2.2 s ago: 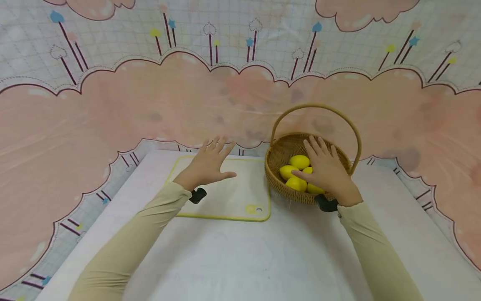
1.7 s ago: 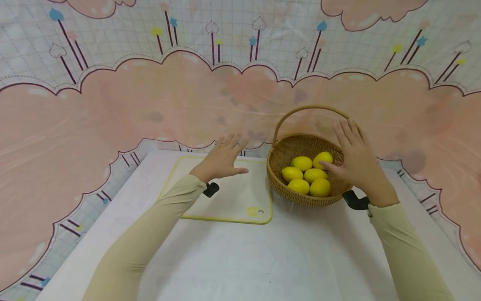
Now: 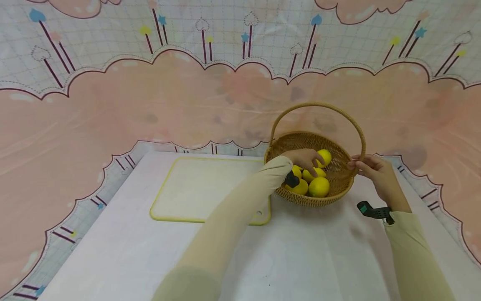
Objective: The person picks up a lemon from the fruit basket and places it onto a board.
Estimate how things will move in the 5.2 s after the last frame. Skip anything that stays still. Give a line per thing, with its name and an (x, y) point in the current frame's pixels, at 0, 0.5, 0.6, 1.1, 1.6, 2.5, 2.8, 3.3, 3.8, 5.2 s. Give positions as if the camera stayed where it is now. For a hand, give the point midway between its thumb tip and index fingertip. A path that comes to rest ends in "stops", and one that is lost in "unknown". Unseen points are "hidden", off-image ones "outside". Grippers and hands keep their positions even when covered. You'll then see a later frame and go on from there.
left hand: (316, 171) (317, 181) (317, 182) (318, 184) (319, 187) (317, 193) (316, 192) (319, 184) (316, 182) (311, 191)

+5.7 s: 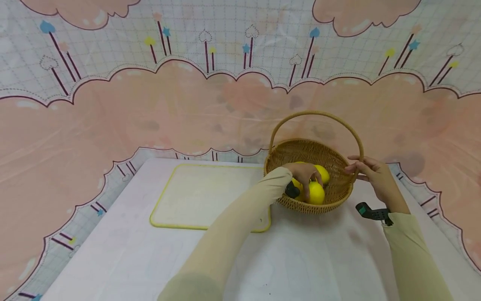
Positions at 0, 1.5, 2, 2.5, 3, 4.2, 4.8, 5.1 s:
yellow lemon: (315, 193) (254, 155) (248, 162) (250, 170) stops
left hand: (312, 193) (248, 155) (243, 162) (245, 169) stops

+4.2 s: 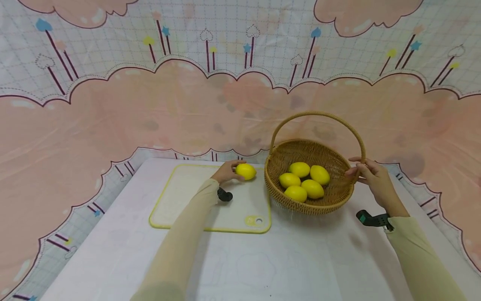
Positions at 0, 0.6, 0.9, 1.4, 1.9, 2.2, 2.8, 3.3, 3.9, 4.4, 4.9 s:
left hand: (240, 170) (243, 171) (243, 171) (243, 169) (243, 172) (243, 171) (242, 160) (250, 148) (283, 158) (298, 175) (300, 188)

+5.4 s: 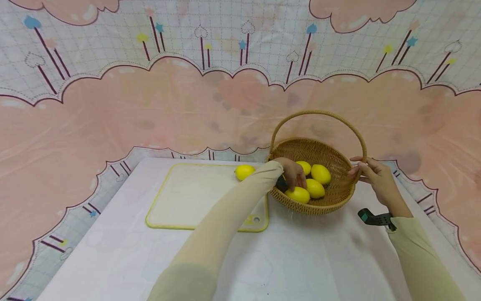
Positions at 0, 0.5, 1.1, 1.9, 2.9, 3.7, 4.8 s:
yellow lemon: (298, 195) (302, 197) (304, 197) (308, 197) (312, 189) (300, 159) (235, 155)
left hand: (295, 190) (298, 191) (299, 194) (301, 196) (307, 188) (296, 157) (232, 156)

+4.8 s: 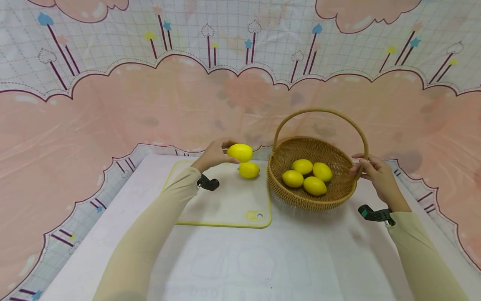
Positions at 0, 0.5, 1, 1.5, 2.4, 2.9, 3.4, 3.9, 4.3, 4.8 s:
yellow lemon: (240, 152) (224, 160) (223, 166) (222, 170) stops
left hand: (236, 153) (220, 160) (218, 167) (218, 170) (217, 170) (218, 171) (219, 171) (218, 168) (221, 156) (251, 147)

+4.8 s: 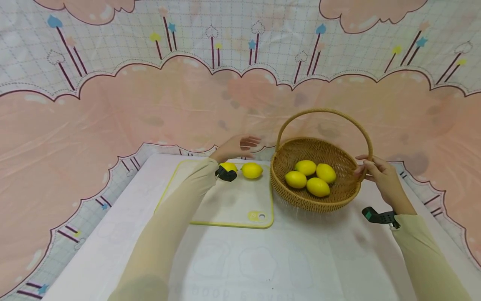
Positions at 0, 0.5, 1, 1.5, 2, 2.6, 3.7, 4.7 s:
yellow lemon: (318, 187) (318, 187) (318, 187) (318, 187) (318, 187) (319, 187) (320, 193) (329, 182)
left hand: (254, 147) (293, 150) (316, 162) (322, 173) (321, 177) (315, 183) (315, 192) (325, 182)

